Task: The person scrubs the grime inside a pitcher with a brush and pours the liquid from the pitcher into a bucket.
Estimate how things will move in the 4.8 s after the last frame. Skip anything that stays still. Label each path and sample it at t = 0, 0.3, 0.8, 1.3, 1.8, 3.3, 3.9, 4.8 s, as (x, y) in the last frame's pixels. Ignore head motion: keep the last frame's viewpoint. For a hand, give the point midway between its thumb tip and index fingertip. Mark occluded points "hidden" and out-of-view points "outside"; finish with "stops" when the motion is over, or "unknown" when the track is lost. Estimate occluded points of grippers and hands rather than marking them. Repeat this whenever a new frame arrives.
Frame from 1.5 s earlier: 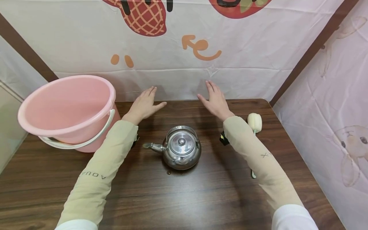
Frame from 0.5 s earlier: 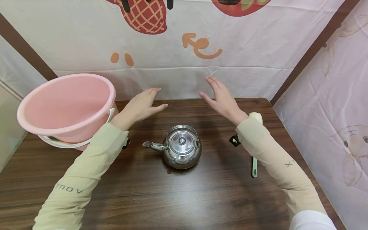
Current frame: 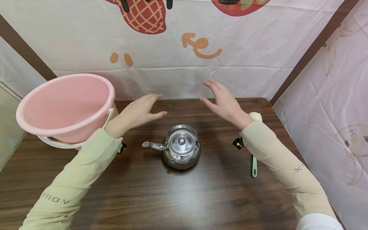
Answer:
left hand: (157, 104) (157, 110) (157, 121) (158, 130) (158, 136) (158, 144) stops
right hand: (194, 90) (194, 95) (191, 101) (188, 108) (184, 115) (172, 137) (170, 141) (170, 142)

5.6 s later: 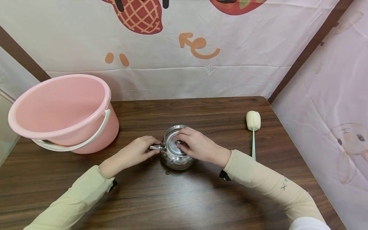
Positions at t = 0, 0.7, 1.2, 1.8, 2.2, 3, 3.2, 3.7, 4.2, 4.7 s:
round steel teapot lid: (179, 144) (178, 145) (178, 142) (179, 137) (181, 133) (186, 127) (188, 125) (191, 123) (194, 121) (197, 119)
right hand: (168, 143) (167, 143) (167, 140) (170, 135) (172, 132) (178, 125) (180, 124) (183, 121) (186, 119) (190, 117)

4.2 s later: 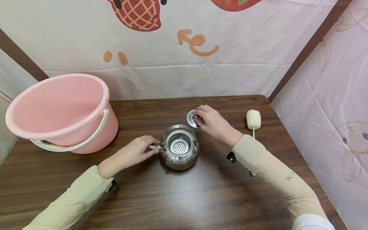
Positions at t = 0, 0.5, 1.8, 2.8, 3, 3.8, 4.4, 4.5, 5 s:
round steel teapot lid: (194, 119) (198, 116) (203, 116) (203, 119) stops
right hand: (187, 117) (190, 115) (195, 115) (196, 117) (196, 118) (196, 118) (197, 116) stops

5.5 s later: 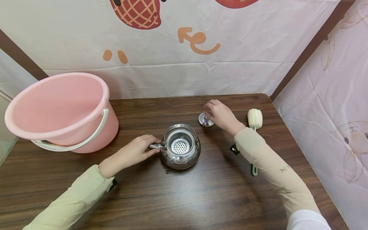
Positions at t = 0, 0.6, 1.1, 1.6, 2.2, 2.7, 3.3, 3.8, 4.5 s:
right hand: (198, 110) (195, 109) (192, 110) (188, 113) (183, 119) (178, 125) (174, 135) (171, 142) (170, 150)

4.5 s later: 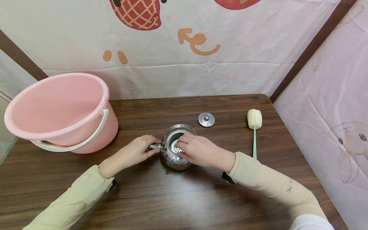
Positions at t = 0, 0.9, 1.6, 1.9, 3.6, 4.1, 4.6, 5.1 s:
perforated steel tea strainer basket: (179, 144) (179, 143) (180, 142) (180, 142) (180, 140) (180, 139) (181, 138) (183, 134)
right hand: (170, 151) (173, 157) (173, 157) (173, 157) (173, 151) (173, 149) (175, 147) (177, 144)

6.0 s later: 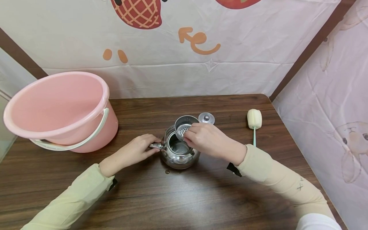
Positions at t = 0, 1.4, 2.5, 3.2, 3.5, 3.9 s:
perforated steel tea strainer basket: (187, 128) (197, 119) (205, 115) (211, 113) (214, 112) (218, 112)
right hand: (181, 138) (190, 128) (198, 123) (203, 121) (205, 120) (210, 118)

